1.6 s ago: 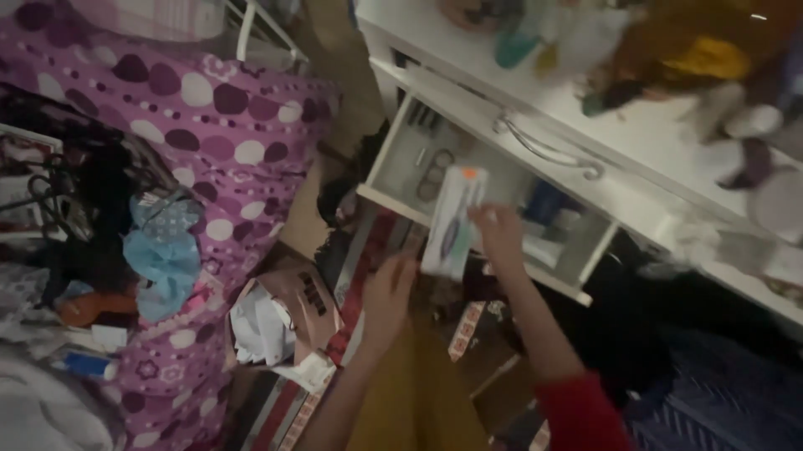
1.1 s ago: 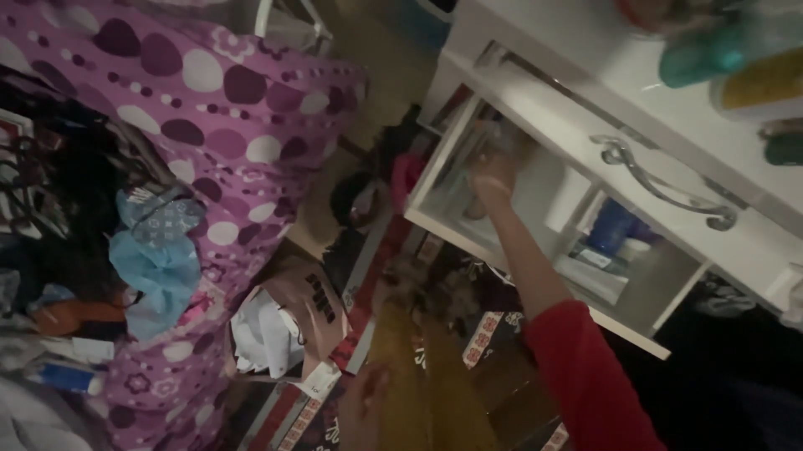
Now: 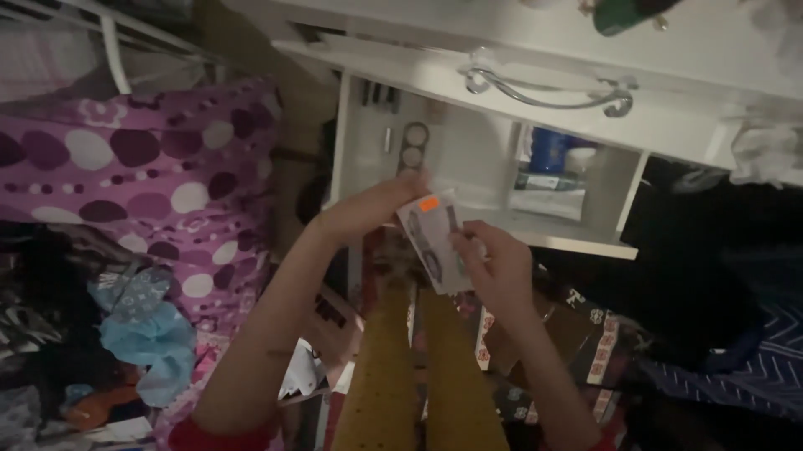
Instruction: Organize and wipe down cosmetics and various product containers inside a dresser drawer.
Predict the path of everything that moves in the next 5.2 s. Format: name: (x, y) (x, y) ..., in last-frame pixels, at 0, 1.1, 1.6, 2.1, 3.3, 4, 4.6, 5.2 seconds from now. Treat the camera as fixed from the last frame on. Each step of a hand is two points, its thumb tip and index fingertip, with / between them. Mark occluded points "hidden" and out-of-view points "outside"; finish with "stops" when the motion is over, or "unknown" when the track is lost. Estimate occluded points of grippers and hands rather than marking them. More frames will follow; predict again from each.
clear packet of beauty tools with orange sticker: (438, 243) (468, 280) (496, 283) (492, 266) hidden hidden hidden hidden
left hand: (425, 188)/(436, 197) (476, 239)/(483, 230) (504, 216)/(496, 202) (486, 220)/(483, 232) (496, 169)/(458, 155) (477, 160)/(446, 159) (476, 162)/(451, 153) (481, 173)/(467, 147)
right hand: (457, 237)/(460, 229) (487, 255)/(492, 233) (527, 247)/(522, 250) (526, 260)/(532, 241) (515, 138)/(530, 124) (533, 121)/(542, 110) (493, 106)/(502, 102) (500, 124)/(507, 122)

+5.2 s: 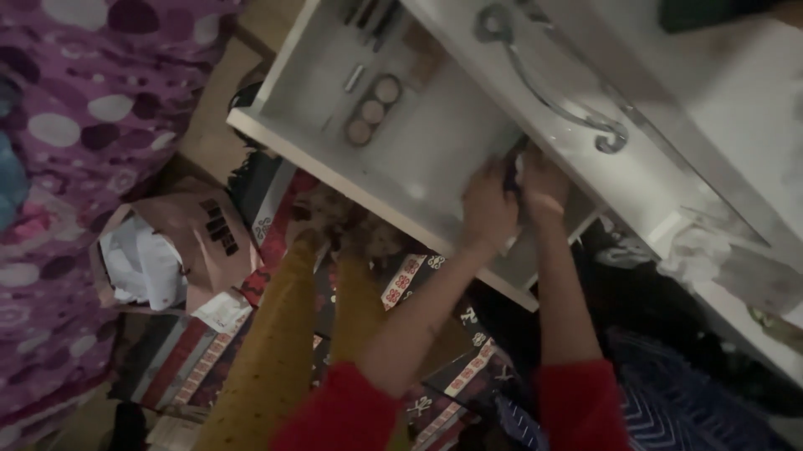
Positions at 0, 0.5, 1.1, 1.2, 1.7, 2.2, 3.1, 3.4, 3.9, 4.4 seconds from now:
crumpled white wipe: hidden (565, 337) hidden hidden hidden hidden (566, 315) (569, 319) (566, 318) (562, 405)
left hand: (506, 189)/(503, 158) (509, 174)/(521, 165) (488, 230)/(503, 212) (489, 220)/(502, 211) (461, 214)/(457, 206) (462, 215)/(459, 213) (518, 194)/(521, 164) (533, 207)/(528, 179) (524, 227)/(523, 223) (541, 354)/(550, 337)
right hand: (533, 147)/(537, 148) (574, 312)/(571, 302) (542, 228)/(542, 231) (538, 229)/(541, 231) (545, 237)/(544, 239) (544, 233)/(547, 230) (558, 296)/(561, 288) (561, 300)/(566, 291) (565, 299)/(570, 289) (598, 383)/(569, 385)

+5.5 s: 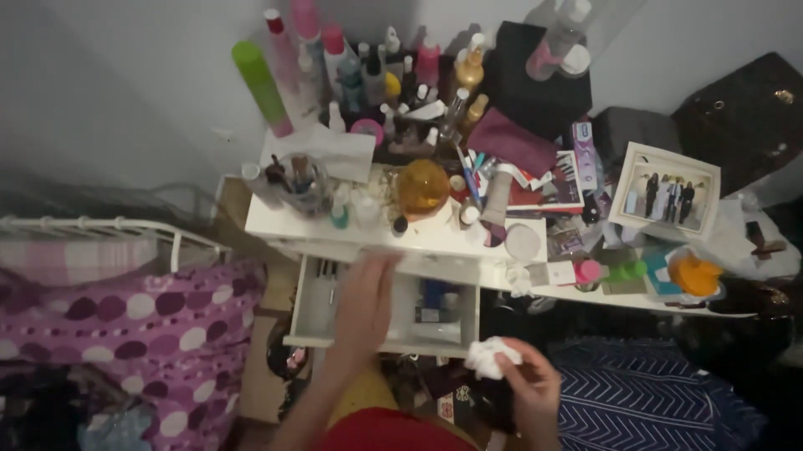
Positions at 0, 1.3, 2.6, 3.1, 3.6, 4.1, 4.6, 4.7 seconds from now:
crumpled white wipe: (491, 357) (512, 315) (537, 344) (495, 247) (411, 382) hidden hidden hidden
orange pump bottle with white top: (393, 53) hidden (412, 6) (433, 211) (379, 393) (384, 359) (411, 260) (408, 255)
left hand: (391, 270)/(400, 252) (444, 78)/(420, 53) (417, 21)/outside (416, 193)/(412, 160) (334, 337)/(383, 324) (358, 336)/(379, 313) (376, 317)/(360, 287) (377, 312)/(360, 283)
right hand: (498, 360)/(499, 342) (518, 318)/(523, 304) (540, 331)/(545, 319) (490, 277)/(499, 254) (358, 437)/(400, 362) (369, 408)/(373, 404) (405, 283)/(425, 294) (402, 274)/(420, 285)

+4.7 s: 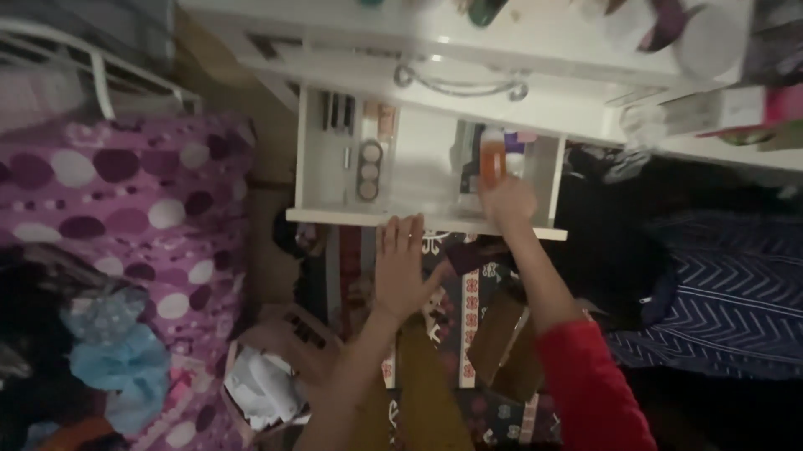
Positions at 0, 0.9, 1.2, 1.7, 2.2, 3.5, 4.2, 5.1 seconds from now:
orange pump bottle with white top: (492, 158) (464, 151) (461, 162) (470, 161) (474, 157) (489, 163) stops
left hand: (447, 263)/(416, 216) (445, 253)/(409, 206) (444, 253)/(409, 204) (469, 170)/(464, 166) (462, 173)/(466, 144) (473, 231)/(449, 211) (481, 268)/(470, 249) (485, 377)/(495, 370)
right hand: (475, 179)/(501, 192) (453, 168)/(479, 176) (451, 188)/(478, 177) (462, 181)/(481, 176) (461, 172)/(488, 178) (485, 366)/(481, 359) (534, 298)/(533, 289) (505, 370)/(518, 340)

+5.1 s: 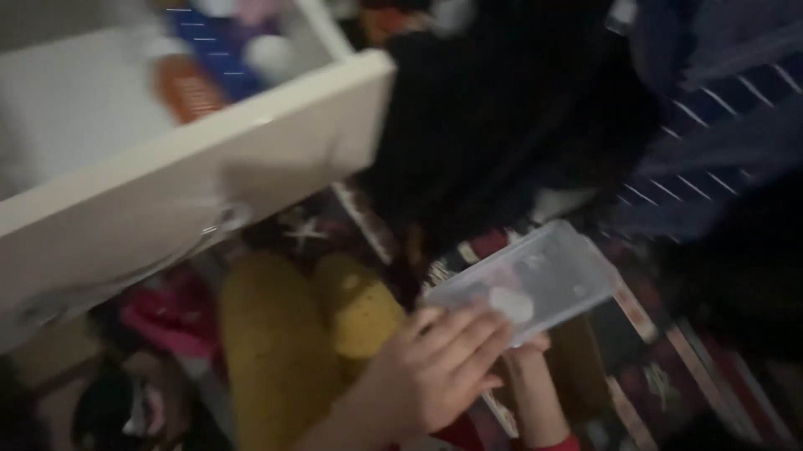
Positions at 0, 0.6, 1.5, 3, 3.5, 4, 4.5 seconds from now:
crumpled white wipe: (509, 303) (408, 309) hidden hidden hidden hidden (361, 204)
small clear plastic tray: (521, 286) (328, 284) (340, 321) outside (122, 48) (110, 38) (98, 26)
long clear plastic tray: (527, 283) (332, 280) (347, 320) hidden hidden (467, 181) (275, 162)
left hand: (498, 368)/(500, 332) (323, 357)/(319, 344) (312, 389)/(304, 385) outside (151, 28)/(140, 37) (112, 60)/(110, 24) (169, 213)/(165, 161)
right hand: (551, 323)/(525, 266) (415, 329)/(411, 278) (443, 223)/(441, 206) unknown

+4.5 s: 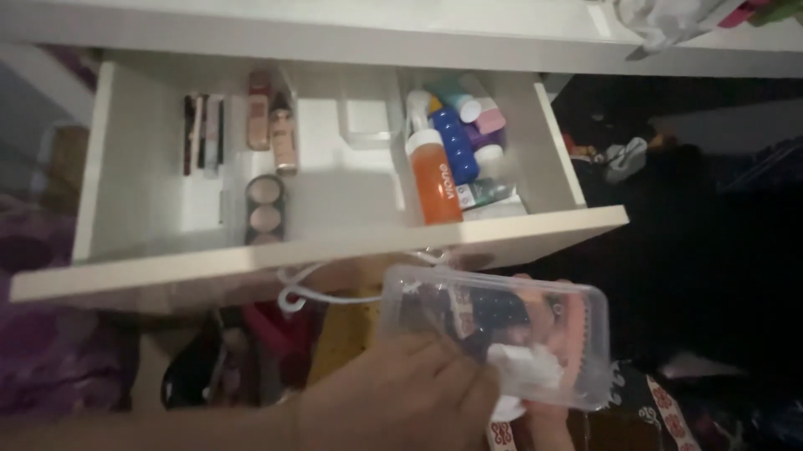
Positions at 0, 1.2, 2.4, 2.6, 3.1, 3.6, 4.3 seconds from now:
crumpled white wipe: (521, 373) (589, 322) (392, 240) (402, 180) (407, 218) (414, 220) hidden
small clear plastic tray: (368, 115) (368, 115) (368, 115) (368, 115) (375, 134) (382, 137) (378, 159)
long clear plastic tray: (496, 336) (346, 210) (336, 169) (325, 148) (335, 181) stops
left hand: (471, 415)/(488, 373) (344, 216)/(353, 220) (362, 265)/(325, 134) (366, 266)/(325, 135) (352, 155)/(344, 155) (358, 150)/(363, 146) (358, 184)/(348, 136)
right hand: (565, 356)/(559, 285) (629, 306)/(577, 267) (410, 227)/(406, 228) (406, 187)/(385, 190) (415, 229)/(391, 231) (422, 226)/(401, 228) (374, 137)/(374, 132)

